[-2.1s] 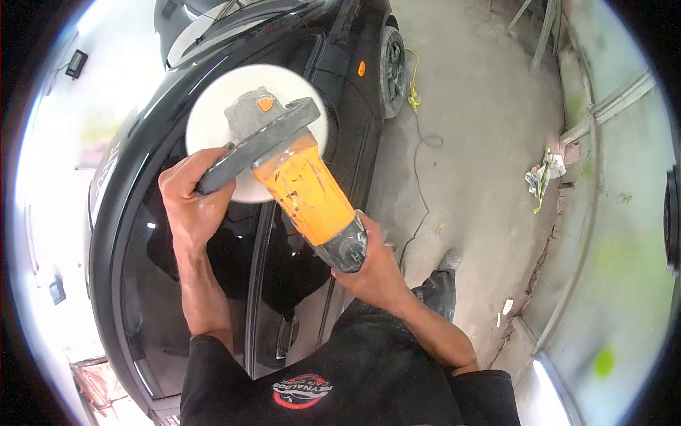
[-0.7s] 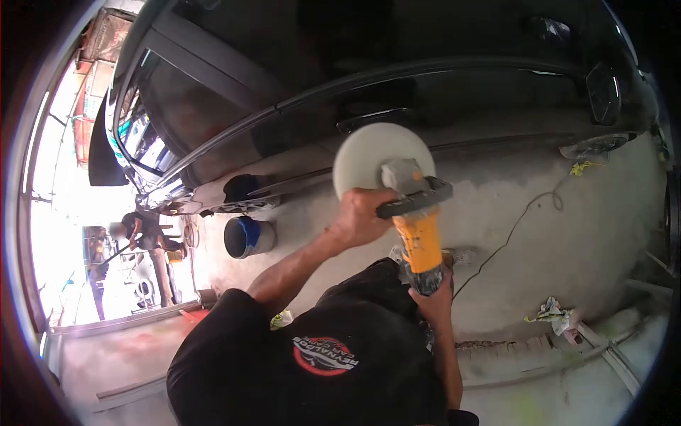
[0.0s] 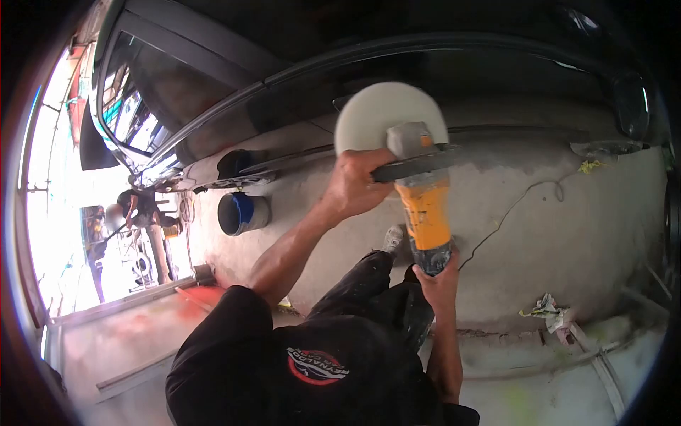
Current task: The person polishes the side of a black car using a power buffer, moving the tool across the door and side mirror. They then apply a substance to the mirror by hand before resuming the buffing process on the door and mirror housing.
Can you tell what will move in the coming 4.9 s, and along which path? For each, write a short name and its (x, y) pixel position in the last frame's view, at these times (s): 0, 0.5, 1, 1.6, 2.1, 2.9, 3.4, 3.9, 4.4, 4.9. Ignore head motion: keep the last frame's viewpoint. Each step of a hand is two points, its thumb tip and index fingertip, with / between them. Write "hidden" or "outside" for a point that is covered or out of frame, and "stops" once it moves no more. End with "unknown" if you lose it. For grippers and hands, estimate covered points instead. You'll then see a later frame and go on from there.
orange power buffer with white pad: (416, 173) (398, 158) (380, 158) (400, 155) (357, 174) (395, 173) (350, 172) (365, 152) (494, 143) (575, 148)
left hand: (390, 172)/(398, 162) (361, 165)/(368, 152) (341, 165)/(347, 152) (368, 162)/(370, 147) (323, 183)/(322, 173) (365, 181)/(366, 169) (323, 182)/(321, 173) (338, 158)/(337, 150) (494, 147)/(506, 136) (583, 146)/(595, 141)
right hand: (419, 266)/(451, 238) (408, 259)/(441, 229) (384, 250)/(419, 225) (401, 254)/(434, 231) (375, 246)/(401, 222) (397, 247)/(425, 226) (363, 245)/(387, 221) (374, 238)/(405, 216) (460, 227)/(491, 212) (530, 204)/(552, 199)

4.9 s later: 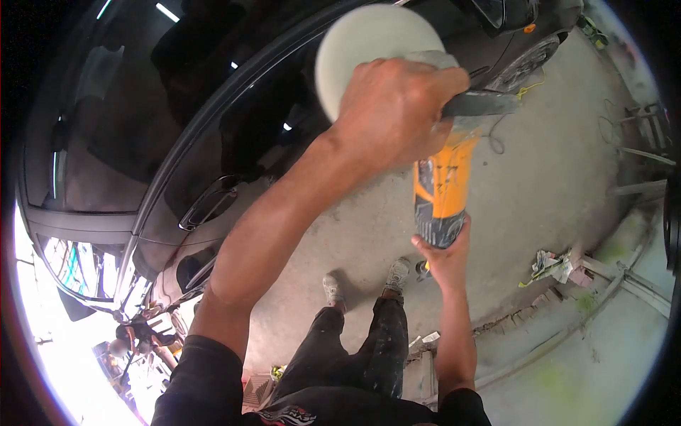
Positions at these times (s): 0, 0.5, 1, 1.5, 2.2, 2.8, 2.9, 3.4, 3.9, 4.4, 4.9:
orange power buffer with white pad: (438, 122) (448, 129) (462, 115) (467, 87) (471, 87) (474, 84) (475, 82) (478, 76) (481, 82) (471, 77) (465, 76)
left hand: (435, 119)/(452, 94) (451, 131)/(465, 113) (466, 116)/(469, 108) (476, 100)/(465, 94) (472, 102)/(458, 99) (470, 107)/(457, 106) (469, 105)/(457, 103) (458, 107)/(443, 105) (470, 109)/(458, 105) (472, 110)/(464, 97) (469, 115)/(461, 103)
right hand: (415, 237)/(451, 206) (429, 228)/(459, 199) (446, 208)/(477, 181) (456, 196)/(493, 174) (462, 195)/(501, 177) (464, 199)/(503, 181) (463, 196)/(502, 180) (477, 193)/(514, 179) (480, 198)/(516, 181) (467, 202)/(498, 180) (453, 201)/(480, 176)

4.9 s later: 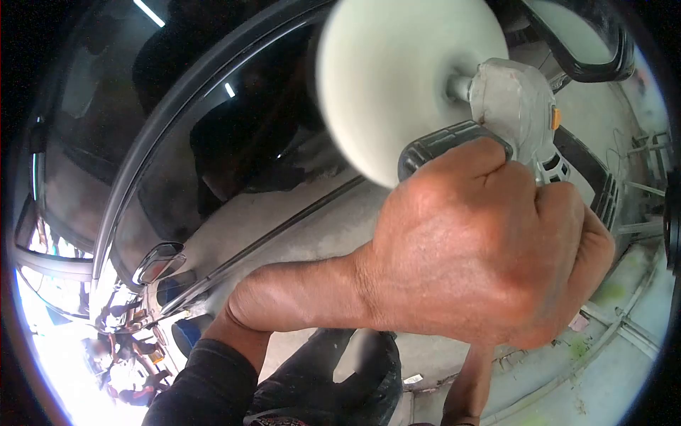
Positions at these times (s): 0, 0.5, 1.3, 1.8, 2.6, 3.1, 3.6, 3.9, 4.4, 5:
orange power buffer with white pad: (509, 130) (517, 146) (508, 155) (536, 151) (550, 264) (486, 345) (280, 359) (232, 350) (222, 336) (192, 347)
left hand: (537, 248)/(535, 229) (516, 231)/(520, 223) (490, 250)/(513, 214) (488, 242)/(525, 199) (498, 367)/(525, 378) outside (261, 410)/(256, 407) (205, 397)/(199, 396) (191, 384)/(181, 382) (165, 377)/(158, 375)
right hand: (457, 288)/(495, 255) (470, 283)/(515, 259) (471, 262)/(511, 235) (483, 264)/(528, 243) (484, 360)/(535, 342) (440, 419)/(491, 394) (330, 419)/(349, 388) (292, 414)/(310, 385) (271, 406)/(296, 386) (245, 404)/(256, 382)

